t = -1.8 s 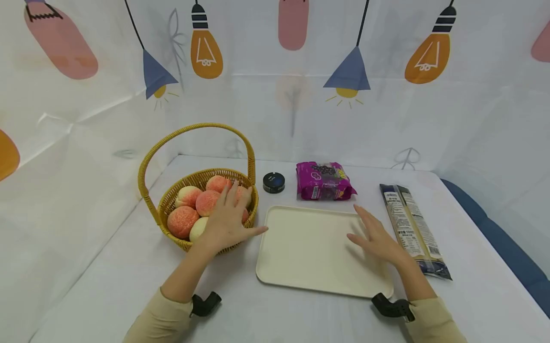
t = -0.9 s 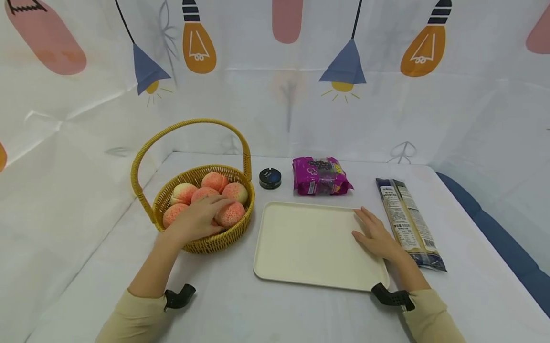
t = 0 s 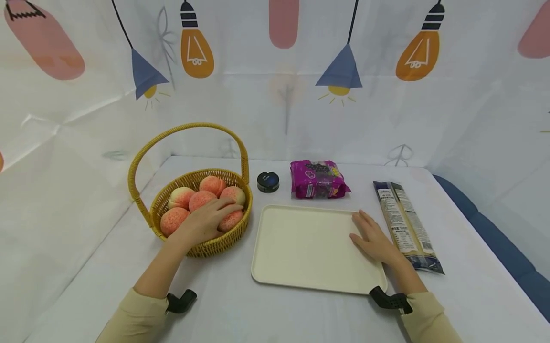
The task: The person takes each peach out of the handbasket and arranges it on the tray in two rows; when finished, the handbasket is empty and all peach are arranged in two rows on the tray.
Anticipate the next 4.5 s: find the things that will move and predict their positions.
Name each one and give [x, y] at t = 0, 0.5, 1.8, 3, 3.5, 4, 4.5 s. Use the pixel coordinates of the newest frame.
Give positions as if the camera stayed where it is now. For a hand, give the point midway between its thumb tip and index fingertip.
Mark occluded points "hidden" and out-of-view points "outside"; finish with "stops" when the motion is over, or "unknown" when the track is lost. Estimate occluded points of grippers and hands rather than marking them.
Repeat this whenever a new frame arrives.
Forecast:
pink and cream peach: [229, 219] [230, 217] [239, 198] [307, 199] [322, 199] [337, 207] [344, 217]
left hand: [233, 220] [232, 219] [243, 198] [312, 202] [329, 202] [343, 210] [350, 220]

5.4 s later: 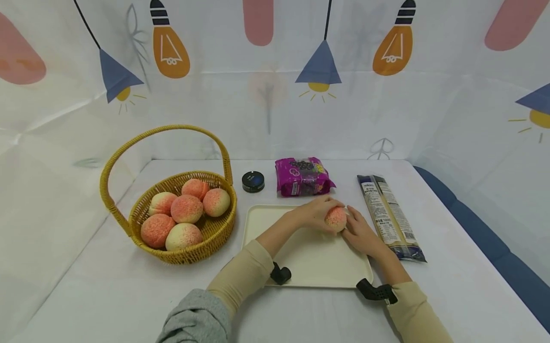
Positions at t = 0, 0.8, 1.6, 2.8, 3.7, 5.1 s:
left hand: [342, 222] [334, 215] [300, 202] [253, 195] [199, 199] [194, 206]

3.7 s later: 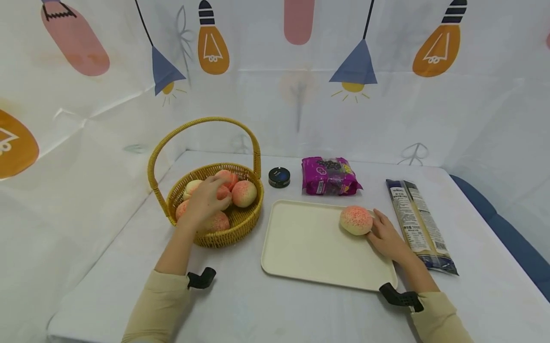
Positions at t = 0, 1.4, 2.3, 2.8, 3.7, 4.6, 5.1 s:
pink and cream peach: [220, 195] [221, 195] [224, 190] [238, 187] [279, 186] [303, 190] [312, 188]
left hand: [228, 190] [223, 196] [228, 191] [244, 186] [283, 188] [310, 193] [319, 193]

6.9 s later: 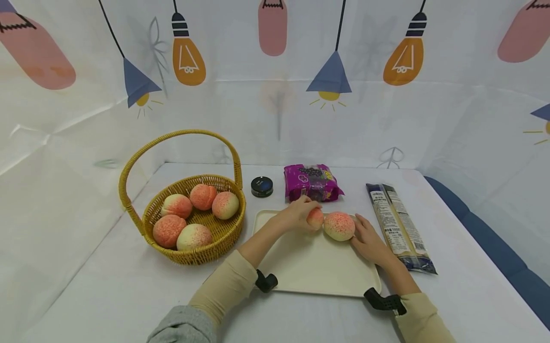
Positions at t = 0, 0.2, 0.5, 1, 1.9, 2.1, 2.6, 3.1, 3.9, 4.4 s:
left hand: [320, 221] [319, 219] [315, 217] [304, 209] [271, 190] [264, 189] [236, 188] [223, 197] [228, 199] [236, 201]

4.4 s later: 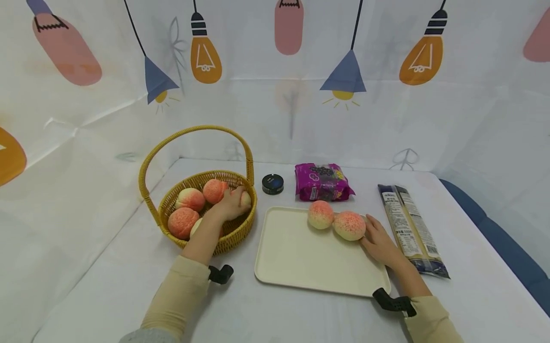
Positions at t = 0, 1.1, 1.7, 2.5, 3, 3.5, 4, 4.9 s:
pink and cream peach: [241, 200] [240, 195] [244, 189] [278, 194] [290, 197] [294, 200] [297, 206] [297, 211]
left hand: [247, 197] [243, 194] [248, 188] [284, 195] [296, 200] [300, 203] [302, 208] [303, 213]

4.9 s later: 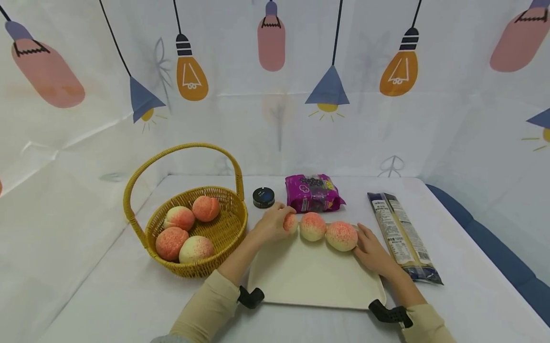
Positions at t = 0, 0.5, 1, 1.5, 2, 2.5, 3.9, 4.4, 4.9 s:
left hand: [295, 224] [297, 226] [295, 226] [290, 224] [277, 216] [265, 209] [207, 213] [212, 215] [212, 215]

